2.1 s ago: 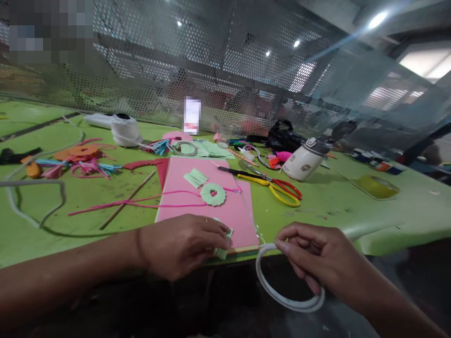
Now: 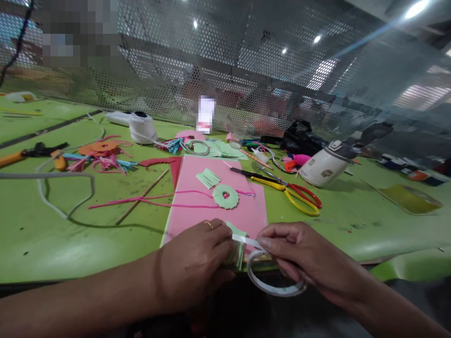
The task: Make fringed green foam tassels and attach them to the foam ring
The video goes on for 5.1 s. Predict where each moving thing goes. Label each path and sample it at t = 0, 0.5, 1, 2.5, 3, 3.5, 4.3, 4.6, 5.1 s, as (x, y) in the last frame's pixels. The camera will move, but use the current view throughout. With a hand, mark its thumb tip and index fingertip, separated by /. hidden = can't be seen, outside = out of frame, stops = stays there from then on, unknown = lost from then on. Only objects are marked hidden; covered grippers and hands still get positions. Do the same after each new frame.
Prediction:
large fringed green foam piece: (237, 246) (235, 240) (234, 242) (236, 249) (237, 238) (235, 238) (234, 233) (233, 231) (236, 235)
thin white tape roll: (276, 273) (272, 285) (263, 283) (241, 286) hidden hidden hidden hidden hidden
left hand: (233, 269)/(235, 261) (231, 265)/(235, 255) (226, 263)/(226, 265) (238, 266)/(238, 266) (238, 269)/(245, 263) (237, 273)/(242, 256) unknown
right hand: (259, 238)/(257, 253) (258, 244)/(264, 261) (263, 262)/(265, 278) (250, 262)/(252, 276) (251, 247)/(258, 264) (245, 240)/(253, 255) (242, 235)/(250, 250) (244, 234)/(249, 248) (246, 236)/(251, 249)

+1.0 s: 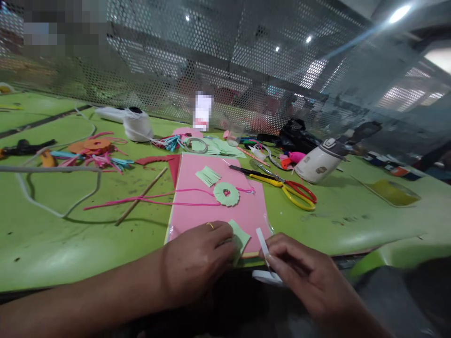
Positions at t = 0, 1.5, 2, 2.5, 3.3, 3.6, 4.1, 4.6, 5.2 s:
large fringed green foam piece: (238, 239) (241, 246) (241, 236) (239, 236) (237, 231) (237, 229) (239, 232) stops
thin white tape roll: (269, 278) (247, 282) hidden hidden hidden hidden hidden hidden hidden
left hand: (232, 260)/(231, 262) (244, 262)/(243, 263) (244, 265)/(249, 259) (242, 269)/(247, 253) unknown
right hand: (268, 257)/(271, 273) (255, 258)/(258, 272) (256, 243)/(263, 260) (248, 237)/(257, 252) (245, 232)/(253, 246) (246, 231)/(252, 244) (248, 233)/(254, 245) (247, 232)/(253, 244) (250, 239)/(252, 247)

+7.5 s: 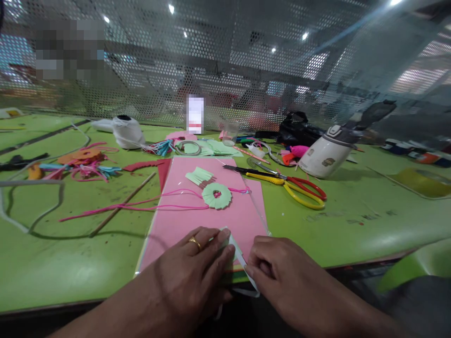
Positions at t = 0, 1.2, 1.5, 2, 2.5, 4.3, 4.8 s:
large fringed green foam piece: (230, 245) (231, 246) (231, 246) (229, 248) (228, 249) (229, 253) (223, 265)
left hand: (228, 285)/(238, 250) (229, 302)/(237, 249) (230, 299)/(237, 248) (233, 307)/(239, 252) (227, 309)/(242, 254) (229, 254)/(235, 235) (225, 245)/(235, 230)
right hand: (252, 263)/(260, 278) (254, 265)/(265, 283) (254, 265)/(262, 281) (256, 266)/(261, 281) (255, 267)/(260, 282) (246, 334)/outside unknown

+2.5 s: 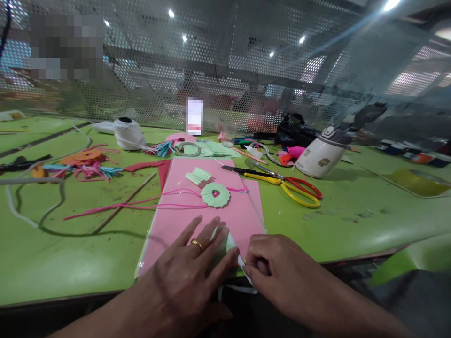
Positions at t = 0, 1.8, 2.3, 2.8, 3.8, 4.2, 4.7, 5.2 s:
large fringed green foam piece: (227, 246) (228, 249) (221, 260) (203, 222) (195, 180) (191, 180) (188, 173) (191, 173)
thin white tape roll: hidden hidden hidden (442, 292) (241, 156) stops
scissors with red and yellow handles: (286, 184) (286, 184) (286, 184) (286, 184) (286, 184) (287, 184) (287, 184) (272, 185)
left hand: (226, 302)/(240, 250) (228, 250)/(233, 233) (224, 241)/(233, 227) (212, 204)/(207, 200) (194, 166)/(191, 172) (191, 167)/(186, 173) (186, 160)/(183, 165) (188, 160)/(186, 168)
right hand: (252, 262)/(257, 276) (245, 331)/(242, 337) unknown

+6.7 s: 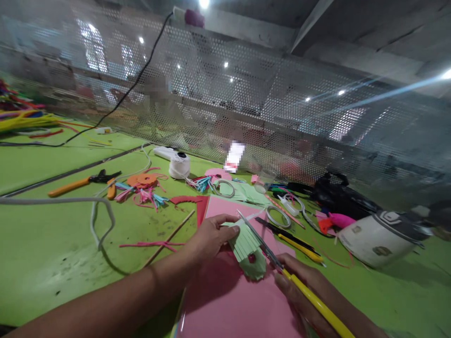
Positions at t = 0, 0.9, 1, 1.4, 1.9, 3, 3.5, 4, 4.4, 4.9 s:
large fringed green foam piece: (243, 240) (244, 243) (244, 243) (244, 244) (244, 245) (248, 262) (254, 277) (254, 260) (257, 279) (255, 285)
scissors with red and yellow handles: (285, 273) (285, 274) (285, 274) (284, 274) (285, 276) (312, 262) (323, 269) stops
left hand: (246, 228)/(241, 222) (247, 230)/(242, 223) (247, 230)/(242, 224) (248, 231)/(242, 225) (247, 232)/(244, 230) (251, 252)/(246, 224) (254, 267)/(258, 234) (256, 244)/(252, 251) (258, 257)/(255, 268) (261, 262)/(253, 273)
right hand: (271, 271)/(267, 275) (271, 272)/(267, 275) (271, 272)/(267, 275) (271, 272)/(266, 275) (272, 273)/(266, 276) (313, 271)/(308, 251) (251, 250)/(254, 260) (261, 247)/(258, 253) (260, 253)/(260, 264) (259, 257)/(256, 266)

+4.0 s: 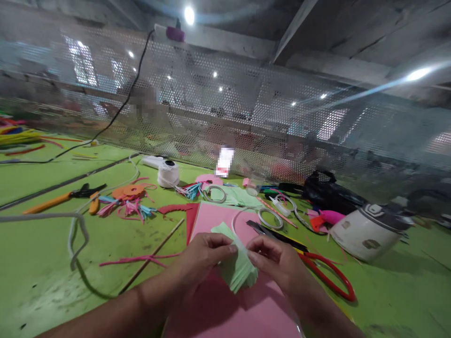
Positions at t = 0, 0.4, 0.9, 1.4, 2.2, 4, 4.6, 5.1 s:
large fringed green foam piece: (239, 266) (245, 284) (242, 291) (197, 219) (203, 218) (202, 214) stops
left hand: (243, 249)/(240, 257) (246, 262)/(245, 274) (249, 267)/(242, 279) (199, 207)/(198, 210) (205, 206)/(204, 201) (226, 238)/(227, 241) (222, 218)/(223, 219) (221, 222)/(224, 219)
right hand: (248, 251)/(246, 258) (247, 258)/(248, 269) (246, 261)/(245, 271) (247, 236)/(249, 247) (226, 228)/(226, 231) (239, 212)/(237, 215) (238, 213)/(236, 215) (231, 217)/(232, 223)

